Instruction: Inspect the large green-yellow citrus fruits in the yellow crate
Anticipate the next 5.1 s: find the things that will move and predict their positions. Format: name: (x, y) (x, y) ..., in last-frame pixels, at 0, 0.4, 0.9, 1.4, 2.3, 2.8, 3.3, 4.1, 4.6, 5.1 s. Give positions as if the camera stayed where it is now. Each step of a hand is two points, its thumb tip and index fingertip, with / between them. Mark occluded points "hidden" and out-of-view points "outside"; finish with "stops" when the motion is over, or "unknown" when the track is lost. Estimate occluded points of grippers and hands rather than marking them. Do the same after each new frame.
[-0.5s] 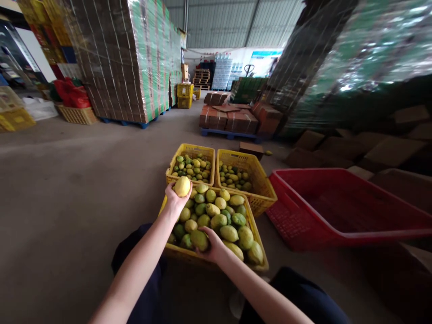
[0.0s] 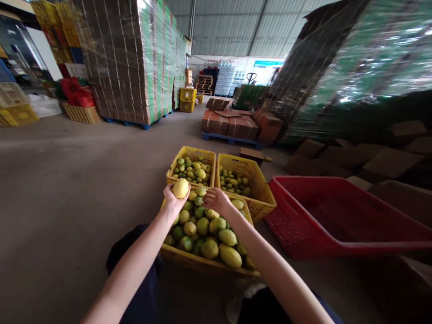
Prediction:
smooth yellow citrus fruit: (180, 188) (182, 199) (237, 178) hidden hidden hidden hidden hidden hidden hidden
large green-yellow citrus fruit: hidden hidden hidden hidden (198, 205) (249, 214) (255, 210) (228, 212) (223, 205) (225, 207)
bumpy green-yellow citrus fruit: (212, 213) (212, 213) (212, 213) (212, 213) (212, 213) (212, 213) (208, 213) (204, 216) (198, 200) (204, 201)
left hand: (175, 182)/(177, 176) (179, 193)/(185, 190) (223, 173)/(229, 174) (169, 190)/(174, 192) (204, 201)/(198, 202) (209, 232)/(212, 221) (209, 234)/(215, 220) (213, 212)/(210, 207) (202, 194)/(202, 189) (197, 185)/(211, 190)
right hand: (211, 188)/(209, 188) (231, 206)/(230, 202) (252, 202)/(256, 198) (256, 204)/(259, 199) (238, 200)/(236, 203) (254, 200)/(252, 203) (260, 197)/(259, 201) (225, 200)/(226, 201) (220, 196)/(223, 193) (230, 198)/(228, 199)

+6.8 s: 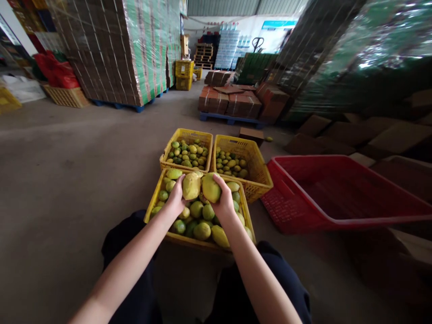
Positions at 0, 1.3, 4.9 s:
left hand: (185, 174)/(190, 175) (176, 169)/(185, 167) (179, 173)/(187, 178)
right hand: (211, 175)/(212, 178) (214, 175)/(212, 178) (221, 178)/(214, 183)

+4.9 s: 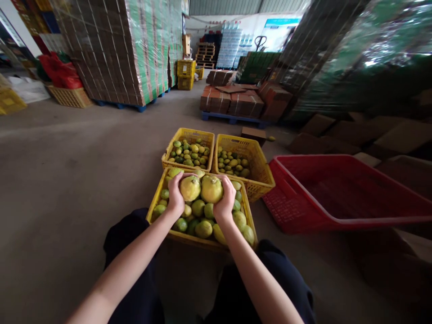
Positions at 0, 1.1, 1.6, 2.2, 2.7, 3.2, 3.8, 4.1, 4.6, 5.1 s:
large green-yellow citrus fruit: (211, 189) (209, 189) (211, 188) (213, 190) (210, 186) (213, 183) (215, 179) (215, 180) (215, 178) (211, 182)
bumpy green-yellow citrus fruit: (190, 187) (188, 187) (193, 188) (193, 186) (193, 181) (192, 174) (203, 180) (196, 174) (193, 172) (191, 179)
left hand: (181, 172)/(189, 177) (181, 173)/(188, 172) (188, 174)/(191, 175) (189, 173)/(193, 176) (190, 171)/(194, 175) (202, 181)/(192, 164) (203, 186)/(206, 165) (207, 183)/(193, 163) (192, 167)/(190, 169) (194, 170)/(194, 170)
right hand: (222, 176)/(215, 181) (219, 179)/(213, 179) (212, 177)/(213, 180) (218, 179)/(212, 189) (212, 176)/(204, 184) unknown

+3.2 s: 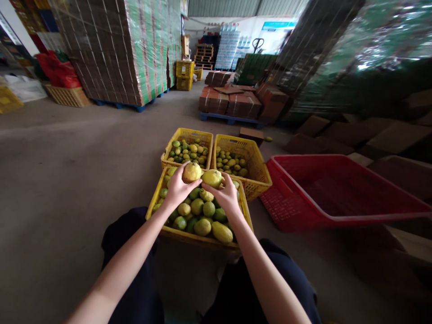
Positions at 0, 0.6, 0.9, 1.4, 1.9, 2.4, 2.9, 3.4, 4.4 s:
bumpy green-yellow citrus fruit: (192, 173) (202, 177) (195, 172) (193, 170) (191, 177) (189, 179) (189, 178) (189, 179) (186, 182)
left hand: (201, 179)/(192, 162) (202, 184)/(205, 163) (206, 181)/(193, 161) (192, 165)/(190, 167) (193, 168)/(193, 169) (182, 167)/(192, 173) (184, 166)/(193, 172) (183, 167)/(188, 168) (185, 168)/(186, 170)

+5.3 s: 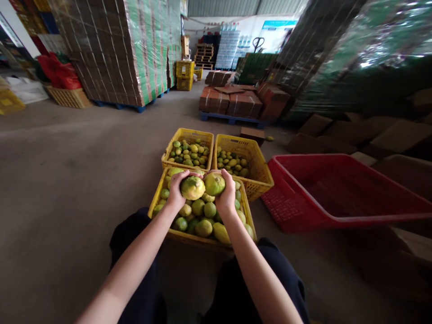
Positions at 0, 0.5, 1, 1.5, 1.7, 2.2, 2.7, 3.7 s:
large green-yellow citrus fruit: (214, 184) (213, 187) (213, 186) (212, 188) (213, 190) (208, 191) (208, 187) (205, 190)
left hand: (188, 170)/(194, 175) (190, 172)/(192, 180) (189, 170)/(191, 179) (185, 167)/(186, 179) (187, 167)/(185, 180) (182, 174)/(183, 174) (182, 169)/(190, 171) (185, 173)/(191, 177)
right hand: (221, 168)/(210, 176) (220, 171)/(211, 181) (220, 170)/(210, 180) (220, 174)/(207, 180) (220, 175)/(207, 183) (213, 177)/(203, 186) (217, 173)/(209, 181) (207, 173)/(207, 187)

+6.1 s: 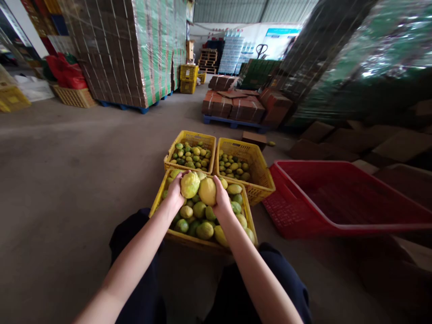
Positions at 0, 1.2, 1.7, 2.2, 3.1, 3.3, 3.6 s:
large green-yellow citrus fruit: (207, 191) hidden (212, 191) (212, 190) (217, 188) (217, 192) (218, 194)

